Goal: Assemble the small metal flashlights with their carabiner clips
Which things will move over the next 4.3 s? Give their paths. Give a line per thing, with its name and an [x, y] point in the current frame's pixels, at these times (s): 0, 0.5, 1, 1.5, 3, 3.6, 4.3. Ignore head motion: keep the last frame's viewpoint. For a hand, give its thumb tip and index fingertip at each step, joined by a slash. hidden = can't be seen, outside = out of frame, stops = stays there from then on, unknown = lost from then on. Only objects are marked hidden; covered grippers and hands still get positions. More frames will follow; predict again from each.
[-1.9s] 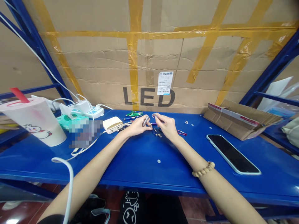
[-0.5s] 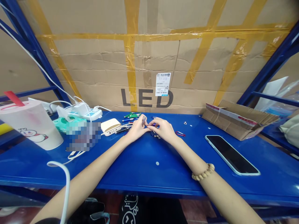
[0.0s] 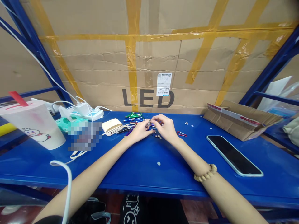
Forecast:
silver mini flashlight: [148, 125] [146, 128] [148, 131] [149, 131] [149, 125] [143, 118] [145, 121]
left hand: [155, 130]/[150, 127] [148, 129]/[144, 133] [147, 132]/[145, 137] [149, 132]/[147, 131] [150, 125]/[150, 125] [148, 118]/[145, 120] [150, 120]/[149, 122]
right hand: [154, 119]/[152, 121] [149, 125]/[149, 126] [149, 129]/[152, 132] [149, 130]/[153, 134] [155, 131]/[155, 130] [153, 122]/[150, 122] [150, 128]/[152, 132]

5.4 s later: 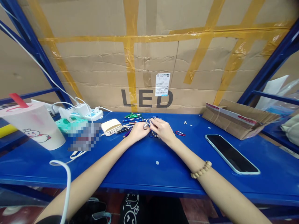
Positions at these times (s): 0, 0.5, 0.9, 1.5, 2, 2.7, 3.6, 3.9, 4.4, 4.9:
silver mini flashlight: [146, 126] [141, 120] [129, 116] hidden hidden hidden hidden hidden hidden hidden
purple mini flashlight body: hidden hidden [155, 125] [155, 125] [155, 125] [155, 125] [155, 125] [155, 125] [155, 125] [144, 121]
black mini flashlight with carabiner: hidden hidden [170, 130] [170, 130] [170, 130] [170, 130] [167, 127] [170, 120] [171, 131] hidden
left hand: [148, 127]/[143, 130] [142, 122]/[140, 124] [131, 115]/[129, 116] [152, 131]/[154, 128] [147, 125]/[144, 125] [141, 113]/[140, 118] [152, 129]/[153, 128] [153, 130]/[154, 127] [151, 125]/[152, 124] [147, 123]/[147, 122]
right hand: [150, 123]/[148, 122] [152, 123]/[148, 118] [168, 117]/[166, 114] [179, 122]/[178, 121] [179, 123]/[179, 121] [173, 121]/[172, 120] [168, 128]/[168, 126] [169, 116]/[168, 114] [168, 125]/[167, 123] [162, 127]/[160, 126]

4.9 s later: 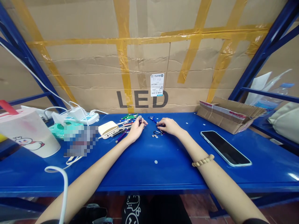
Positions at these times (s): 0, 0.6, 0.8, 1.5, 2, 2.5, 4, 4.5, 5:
purple mini flashlight body: [140, 121] [142, 127] [142, 125] [143, 128] [143, 128] [146, 134] [143, 128] [141, 127] [140, 125]
left hand: [144, 123]/[143, 123] [147, 126]/[141, 132] [147, 124]/[141, 131] [147, 127]/[144, 134] [147, 127]/[145, 132] [149, 133]/[143, 139] [146, 129]/[145, 134] [142, 127]/[140, 132] [142, 124]/[138, 129]
right hand: [158, 127]/[157, 126] [146, 122]/[145, 123] [147, 122]/[146, 122] [145, 126]/[147, 125] [149, 129]/[149, 126] [153, 134]/[155, 133] [143, 128]/[144, 130] [148, 134]/[148, 131] [151, 134]/[152, 134]

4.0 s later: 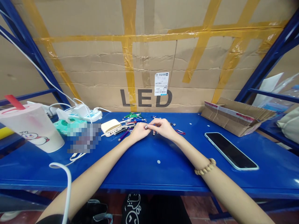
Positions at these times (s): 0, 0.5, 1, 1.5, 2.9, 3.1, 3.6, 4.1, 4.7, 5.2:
purple mini flashlight body: [146, 128] [144, 126] [143, 124] [144, 125] [145, 124] [145, 121] [144, 120] [144, 120] [147, 125] [149, 125]
purple end cap with carabiner: hidden hidden hidden hidden [174, 126] [173, 125] [174, 127] [175, 124] [156, 121] [157, 118]
left hand: [149, 128]/[148, 133] [145, 126]/[143, 131] [145, 123]/[141, 128] [146, 127]/[143, 129] [153, 124]/[147, 126] [152, 121]/[148, 124] [150, 118]/[149, 123] [150, 121]/[148, 123] [154, 126]/[149, 129] unknown
right hand: [146, 127]/[147, 129] [151, 133]/[151, 130] [154, 134]/[155, 133] [149, 124]/[147, 124] [173, 124]/[173, 124] [172, 124]/[173, 125] [172, 126]/[172, 125] [174, 122]/[172, 120] [153, 115]/[156, 118] [155, 116]/[154, 116]

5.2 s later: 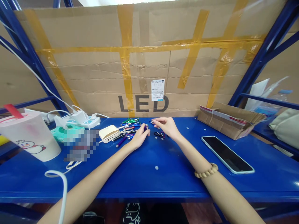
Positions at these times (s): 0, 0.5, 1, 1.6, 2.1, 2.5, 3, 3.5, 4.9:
purple end cap with carabiner: [154, 124] [151, 127] [153, 134] [153, 130] [152, 128] [152, 129] [151, 129] [152, 131] [149, 128]
right hand: [152, 122]/[151, 121] [150, 127]/[150, 127] [153, 132]/[154, 138] [149, 125]/[153, 133] [150, 127]/[153, 133] [150, 128]/[152, 135] [151, 129]/[151, 129] [151, 131]/[152, 131] [150, 127]/[149, 126]

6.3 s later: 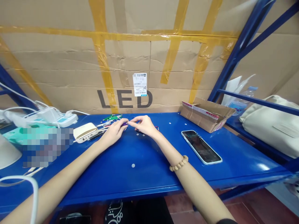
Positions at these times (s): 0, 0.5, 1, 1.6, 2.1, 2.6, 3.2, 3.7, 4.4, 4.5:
purple mini flashlight body: [124, 124] [125, 127] [126, 129] [127, 128] [124, 127] [120, 123] [120, 123] [119, 122] stops
purple end cap with carabiner: [129, 123] [130, 126] [130, 130] [131, 129] hidden hidden hidden hidden hidden hidden
red mini flashlight: hidden hidden hidden hidden [147, 125] [145, 127] [131, 125] [134, 125] [131, 126] [131, 125]
left hand: [127, 125]/[129, 122] [129, 128]/[131, 128] [126, 130]/[128, 131] [129, 129]/[130, 131] [128, 126]/[128, 125] [125, 121]/[123, 126] [129, 123]/[126, 125] unknown
right hand: [128, 123]/[129, 123] [131, 125]/[131, 126] [129, 130]/[131, 135] [126, 124]/[130, 134] [143, 128]/[143, 125] [146, 130]/[142, 126] [127, 130]/[123, 123] [126, 128]/[125, 127] [126, 126]/[127, 130] [126, 126]/[127, 130]

